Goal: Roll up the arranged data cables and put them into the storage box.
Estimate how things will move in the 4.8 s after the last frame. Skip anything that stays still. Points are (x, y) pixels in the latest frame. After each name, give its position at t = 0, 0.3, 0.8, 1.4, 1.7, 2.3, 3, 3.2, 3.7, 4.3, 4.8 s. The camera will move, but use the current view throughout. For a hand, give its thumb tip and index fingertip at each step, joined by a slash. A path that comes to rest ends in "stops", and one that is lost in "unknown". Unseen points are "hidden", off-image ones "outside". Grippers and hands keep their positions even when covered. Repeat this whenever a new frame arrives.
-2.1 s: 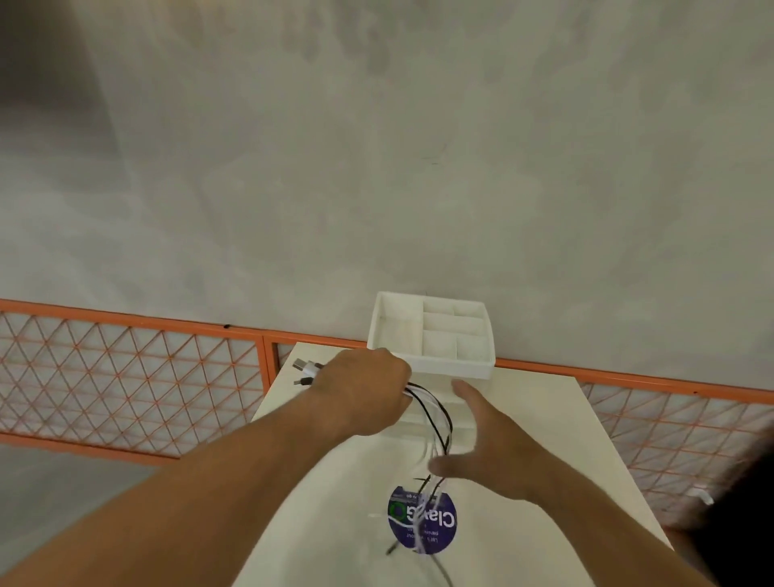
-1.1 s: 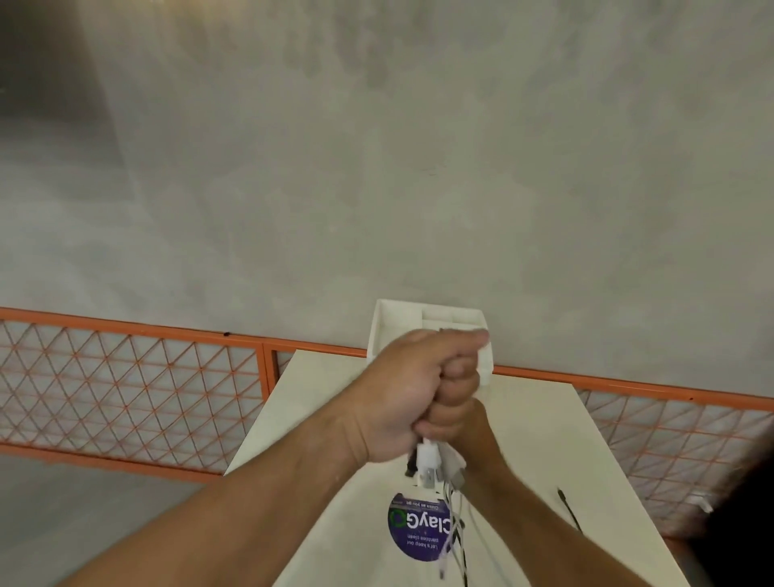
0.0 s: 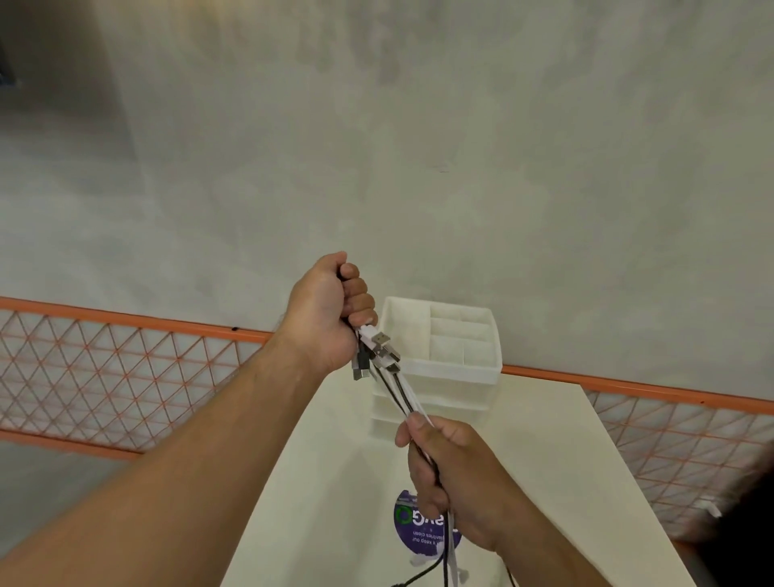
bundle of black and white data cables: (393, 381) (384, 387) (376, 397) (412, 412) (419, 424) (441, 427) (435, 418) (432, 409) (424, 416) (420, 393) (433, 387)
left hand: (349, 262)/(344, 277) (350, 271)/(340, 291) (357, 275)/(352, 304) (433, 364)/(420, 418) (438, 401)/(409, 455) (478, 421)/(423, 440) (450, 369)/(396, 397) (444, 350)/(405, 390) (427, 357)/(389, 389) (414, 334)/(389, 372) (418, 322)/(426, 368)
right hand: (410, 417)/(398, 450) (404, 424)/(399, 464) (380, 428)/(373, 469) (415, 404)/(426, 439) (438, 407)/(447, 434) (459, 370)/(419, 388) (452, 353)/(415, 370) (446, 351)/(424, 373) (437, 367)/(412, 377) (432, 373)/(413, 368) (440, 368)/(432, 379)

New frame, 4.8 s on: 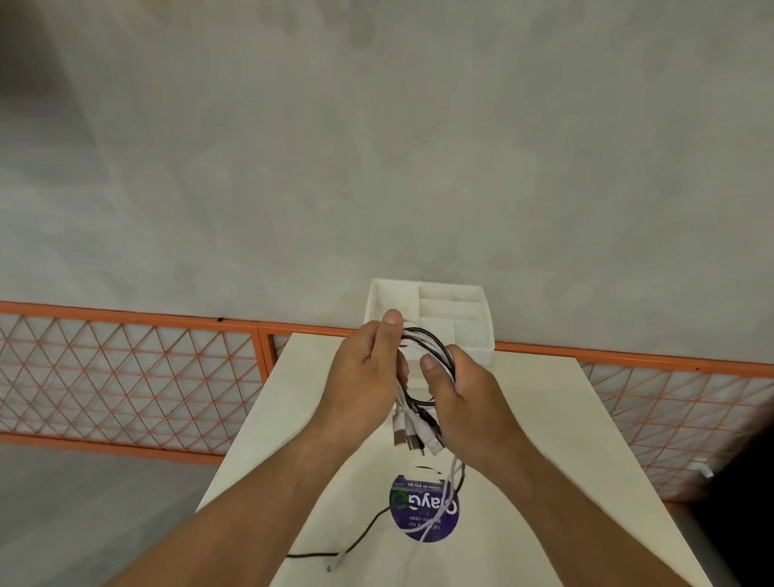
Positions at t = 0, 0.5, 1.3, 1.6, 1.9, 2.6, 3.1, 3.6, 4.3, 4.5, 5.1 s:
bundle of black and white data cables: (417, 378) (402, 380) (410, 369) (420, 349) (425, 344) (428, 395) (450, 427) (438, 411) (440, 356) (441, 348) (445, 355)
left hand: (397, 309)/(409, 357) (369, 302)/(373, 358) (395, 280)/(371, 333) (383, 268)/(382, 324) (371, 271)/(388, 333) (435, 324)/(424, 383) (444, 344)/(452, 409) (446, 355)/(432, 390) (404, 298)/(409, 337) (400, 300)/(417, 336) (445, 316)/(444, 324)
right hand: (425, 356)/(417, 368) (408, 365)/(402, 390) (450, 397)/(437, 410) (440, 406)/(415, 422) (408, 394)/(394, 420) (416, 412)/(413, 417) (438, 413)/(447, 401) (479, 364)/(467, 370) (454, 415)/(460, 408) (437, 379)/(439, 406) (459, 347)/(454, 368)

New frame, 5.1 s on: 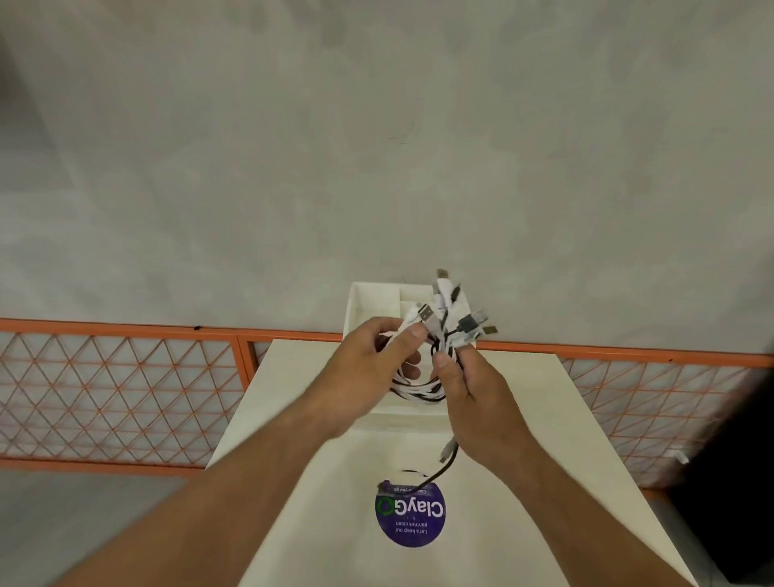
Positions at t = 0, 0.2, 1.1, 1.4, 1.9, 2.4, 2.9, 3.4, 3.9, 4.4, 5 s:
bundle of black and white data cables: (423, 359) (418, 364) (438, 404) (446, 383) (440, 368) (441, 363) (436, 355) (421, 392) (409, 380) (368, 361) (356, 365)
clear plastic storage box drawer: (413, 377) (413, 377) (413, 377) (413, 377) (413, 377) (413, 377) (413, 377) (413, 377) (413, 377) (413, 377) (402, 363)
left hand: (422, 321)/(422, 328) (424, 310)/(422, 336) (436, 412)/(426, 391) (443, 384)/(443, 375) (423, 364)/(438, 371) (430, 349)/(446, 349) (427, 341)/(422, 355) (422, 374)/(423, 364) (402, 352)/(408, 354) (360, 334)/(366, 337) (346, 341)/(350, 345)
right hand: (438, 350)/(433, 373) (428, 348)/(427, 370) (427, 372)/(426, 372) (427, 352)/(429, 347) (422, 325)/(432, 318) (426, 318)/(433, 309) (446, 311)/(448, 306) (439, 353)/(433, 354) (451, 343)/(417, 346) (414, 394)/(411, 408) (415, 360)/(393, 378)

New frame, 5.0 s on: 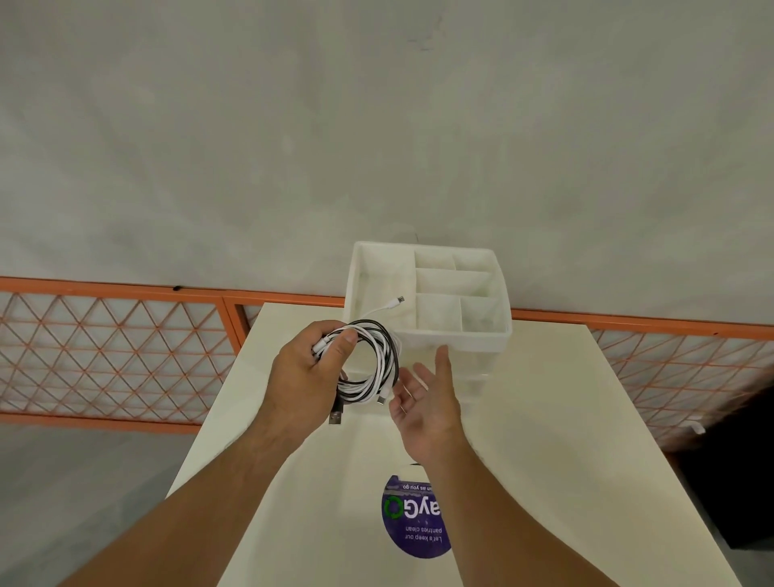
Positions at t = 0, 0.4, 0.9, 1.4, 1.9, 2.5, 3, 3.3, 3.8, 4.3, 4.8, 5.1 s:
bundle of black and white data cables: (360, 361) (355, 362) (370, 367) (394, 384) (429, 389) (422, 392) (421, 391) (422, 390) (426, 389) (426, 389) (427, 368) (428, 356)
clear plastic storage box drawer: (423, 362) (423, 363) (418, 393) (424, 401) (424, 401) (424, 401) (424, 401) (424, 401) (424, 401) (424, 396) (423, 379) (424, 367)
left hand: (347, 328)/(353, 332) (342, 329)/(348, 334) (362, 329)/(369, 334) (390, 340)/(396, 351) (438, 341)/(437, 360) (415, 368)/(421, 380) (414, 356)/(402, 364) (426, 398)/(416, 403) (392, 426)/(396, 321) (393, 424)/(399, 319) (397, 398)/(400, 312) (402, 373)/(397, 315)
right hand: (435, 347)/(406, 364) (435, 341)/(406, 367) (433, 394)/(406, 418) (460, 430)/(454, 468) (427, 429)/(439, 348) (410, 408)/(427, 384) (404, 402)/(431, 377) (414, 398)/(442, 392) (459, 434)/(465, 329) (462, 438)/(463, 331) (454, 410)/(459, 325) (451, 380)/(458, 325)

